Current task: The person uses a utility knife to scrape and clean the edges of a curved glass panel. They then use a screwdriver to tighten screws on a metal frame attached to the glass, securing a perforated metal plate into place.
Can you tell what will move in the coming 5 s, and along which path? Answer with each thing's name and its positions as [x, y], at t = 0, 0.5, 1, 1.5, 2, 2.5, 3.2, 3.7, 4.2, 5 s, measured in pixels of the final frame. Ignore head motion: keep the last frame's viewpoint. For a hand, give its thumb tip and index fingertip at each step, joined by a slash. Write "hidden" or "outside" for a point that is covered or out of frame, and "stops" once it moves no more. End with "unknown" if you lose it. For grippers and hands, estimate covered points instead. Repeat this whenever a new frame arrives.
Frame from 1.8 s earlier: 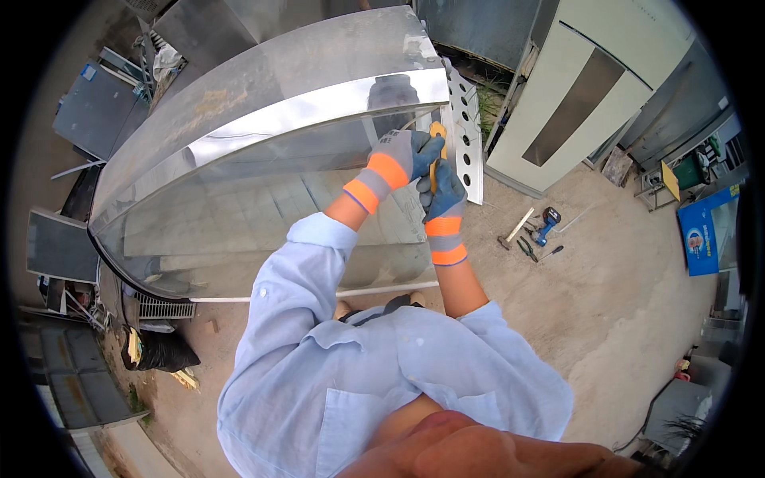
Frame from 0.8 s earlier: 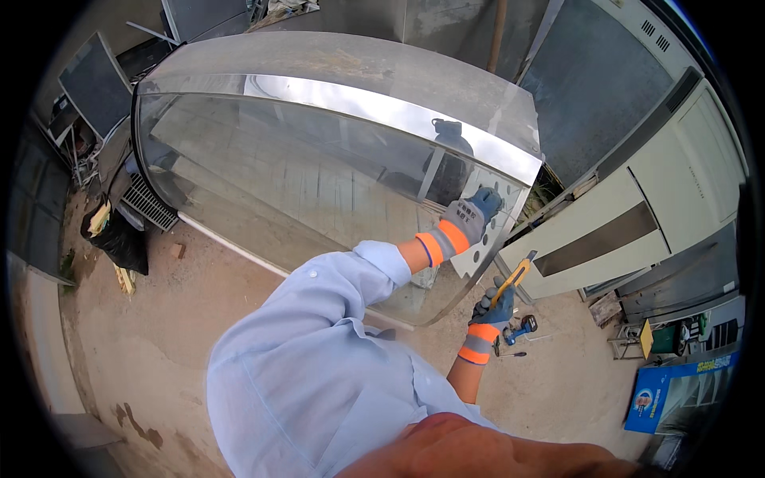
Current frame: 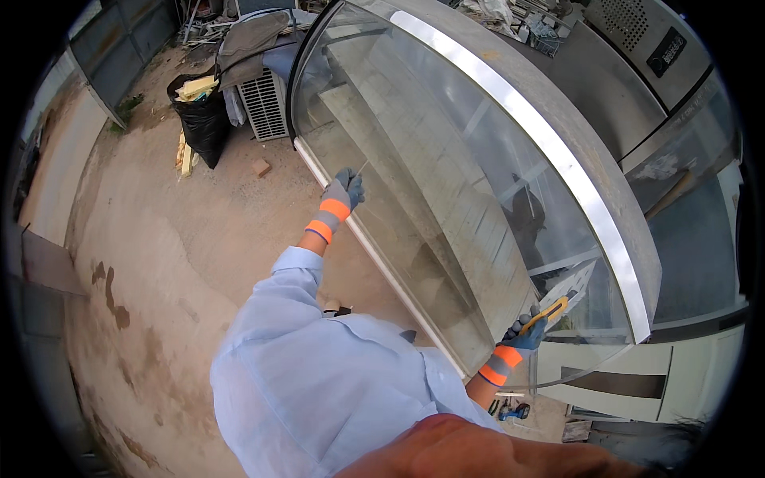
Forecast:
yellow utility knife: [549, 312] [464, 162] [475, 90] [497, 140] [438, 109] [420, 86] [389, 47] [398, 77] [419, 140] [464, 208]
thin sealant strip: [362, 168] hidden hidden hidden [356, 11] [296, 61] hidden hidden hidden hidden
left hand: [362, 179]/[361, 179] [267, 134]/[266, 132] [298, 53]/[300, 55] [356, 16]/[346, 13] [347, 12]/[349, 12] [300, 42]/[295, 46] [246, 95]/[243, 92] [308, 34]/[310, 31] outside [410, 70]/[422, 72]
right hand: [548, 319]/[536, 309] [461, 171]/[447, 169] [457, 92]/[459, 93] [477, 136]/[487, 144] [418, 108]/[433, 116] [399, 88]/[412, 95] [372, 53]/[383, 58] [377, 82]/[392, 86] [393, 141]/[408, 147] [439, 203]/[446, 207]

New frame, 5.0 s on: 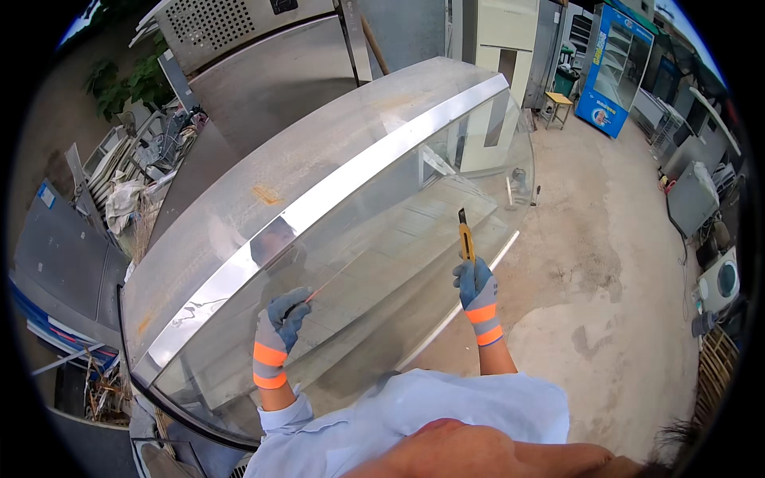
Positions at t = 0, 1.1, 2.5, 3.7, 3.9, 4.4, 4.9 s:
yellow utility knife: [466, 240] [389, 239] [365, 352] [595, 213] [585, 196] [573, 187] [586, 189]
left hand: [299, 305]/[301, 290] [265, 403]/[256, 394] [383, 384]/[391, 380] [602, 227]/[601, 225] [595, 207]/[593, 206] [578, 194]/[577, 193] [585, 188]/[582, 194]
right hand: [467, 264]/[462, 258] [391, 252]/[396, 242] [473, 376]/[475, 364] [602, 350]/[598, 355] [615, 359]/[610, 367] [610, 208]/[608, 213] [585, 190]/[585, 193]

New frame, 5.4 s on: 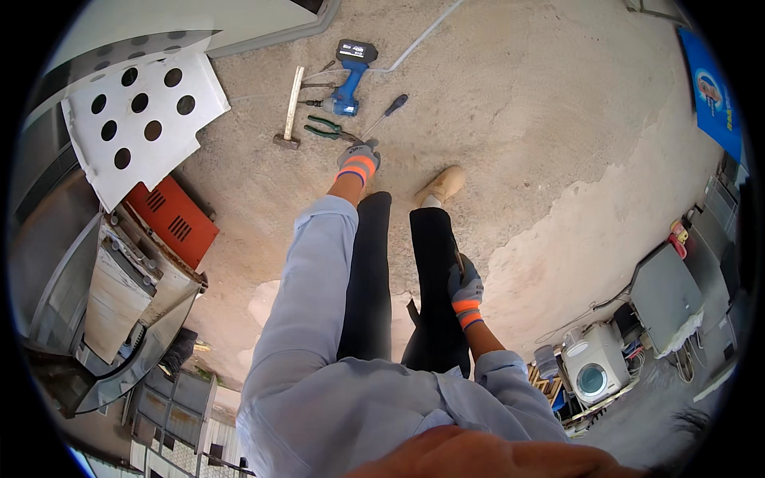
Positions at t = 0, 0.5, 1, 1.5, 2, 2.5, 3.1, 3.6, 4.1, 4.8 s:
yellow utility knife: [460, 264] [509, 245] [461, 243] [341, 334] [191, 424] [165, 438] [101, 437] [70, 414] stops
blue-handled screwdriver: [388, 112] [377, 123] [348, 153] [276, 244] [164, 397] [135, 445] hidden hidden hidden hidden
left hand: [373, 154]/[370, 143] [404, 111]/[395, 100] [391, 169]/[385, 170] [323, 307]/[316, 261] [217, 444]/[204, 424] [161, 446]/[144, 426] [93, 431]/[93, 428] [67, 404]/[66, 414] unknown
right hand: [457, 265]/[461, 253] [507, 249]/[511, 239] [461, 249]/[466, 238] [309, 293]/[303, 266] [194, 413]/[201, 401] [158, 459]/[160, 439] unknown

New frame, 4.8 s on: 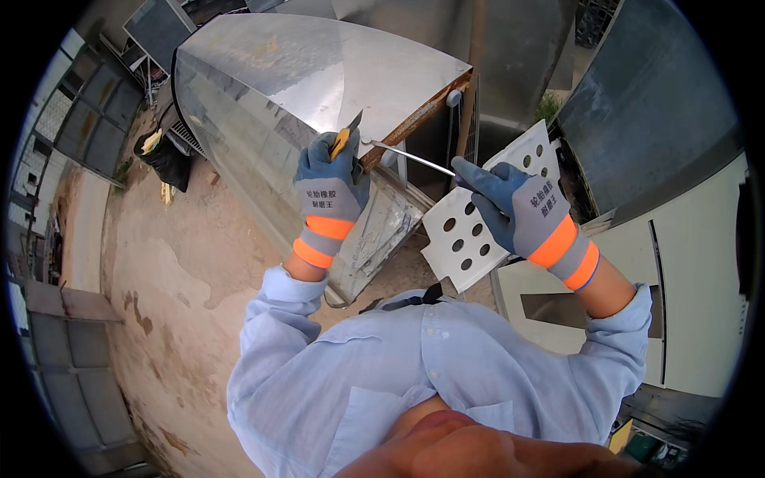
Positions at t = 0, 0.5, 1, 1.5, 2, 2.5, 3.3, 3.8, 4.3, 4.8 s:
yellow utility knife: [342, 140] [353, 140] [342, 137] [335, 132] [343, 105] [317, 90] [367, 272] [368, 250] [369, 228] [376, 221]
blue-handled screwdriver: [452, 174] [437, 149] [440, 186] [447, 171] [457, 164] [485, 180] [517, 247] [531, 222] [546, 167] [542, 121]
small round metal screw cap: [366, 140] [366, 140] [366, 140] [367, 139] [339, 137] [319, 124] [330, 116] [337, 112] stops
left hand: [360, 168]/[355, 131] [361, 169]/[361, 132] [359, 164]/[358, 130] [369, 174]/[360, 136] [357, 134]/[357, 135] [348, 128]/[345, 115] [372, 271]/[362, 267] [365, 245]/[357, 238] [374, 243]/[369, 235] [462, 207]/[457, 194]
right hand: [488, 196]/[467, 159] [466, 162]/[462, 149] [471, 213]/[453, 182] [481, 193]/[459, 163] [485, 187]/[471, 153] [506, 209]/[501, 173] [521, 268]/[526, 251] [537, 243]/[540, 225] [555, 188]/[552, 166] [562, 143]/[553, 116]

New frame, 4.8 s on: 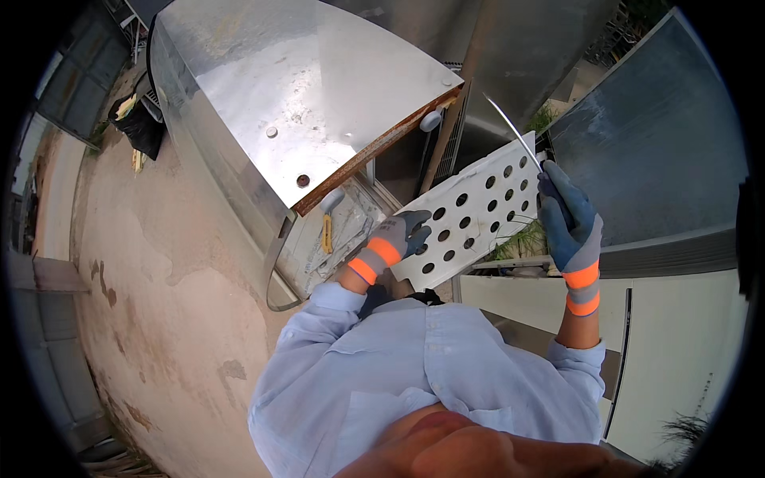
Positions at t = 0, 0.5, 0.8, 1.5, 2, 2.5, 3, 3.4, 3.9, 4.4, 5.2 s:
blue-handled screwdriver: [539, 168] [524, 130] [524, 105] [508, 146] [511, 139] [506, 144] [518, 154] [523, 158] [424, 192] [442, 142] [512, 92]
small round metal screw cap: [271, 131] [271, 131] [271, 131] [271, 131] [271, 131] [271, 131] [271, 131] [235, 157] [202, 185] hidden hidden
left hand: [426, 231]/[423, 213] [414, 96]/[423, 112] [418, 91]/[423, 100] [416, 91]/[419, 94] [457, 104]/[459, 85] [424, 78]/[411, 74] [247, 116]/[249, 104] [269, 130]/[262, 126] [197, 189]/[204, 177] [201, 239]/[203, 226] [280, 259]/[309, 250]
right hand: [558, 202]/[555, 166] [547, 156]/[537, 128] [553, 121]/[536, 106] [519, 173]/[516, 144] [524, 165]/[521, 140] [515, 169]/[515, 143] [528, 181]/[529, 156] [529, 188]/[530, 160] [461, 206]/[441, 177] [462, 185]/[433, 156] [473, 138]/[448, 94]

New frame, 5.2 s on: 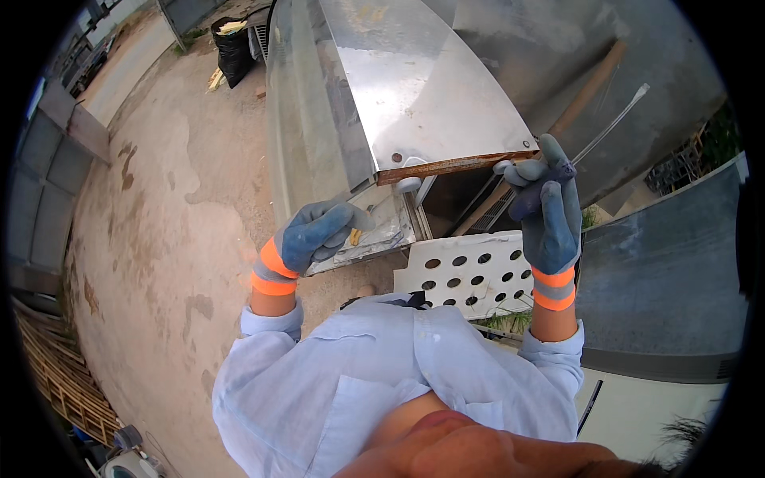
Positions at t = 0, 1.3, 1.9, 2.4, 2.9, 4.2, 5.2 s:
blue-handled screwdriver: [570, 165] [457, 138] [500, 95] [523, 84] [448, 71] [488, 124] [498, 170]
left hand: [344, 207]/[366, 216] [396, 169]/[414, 183] [395, 167]/[414, 181] [382, 167]/[397, 192] [384, 163]/[414, 185] stops
right hand: [532, 185]/[527, 149] [440, 138]/[442, 111] [467, 133]/[455, 117] [553, 66]/[555, 40] [448, 51]/[442, 33] [431, 138]/[428, 142] [434, 154]/[430, 152]

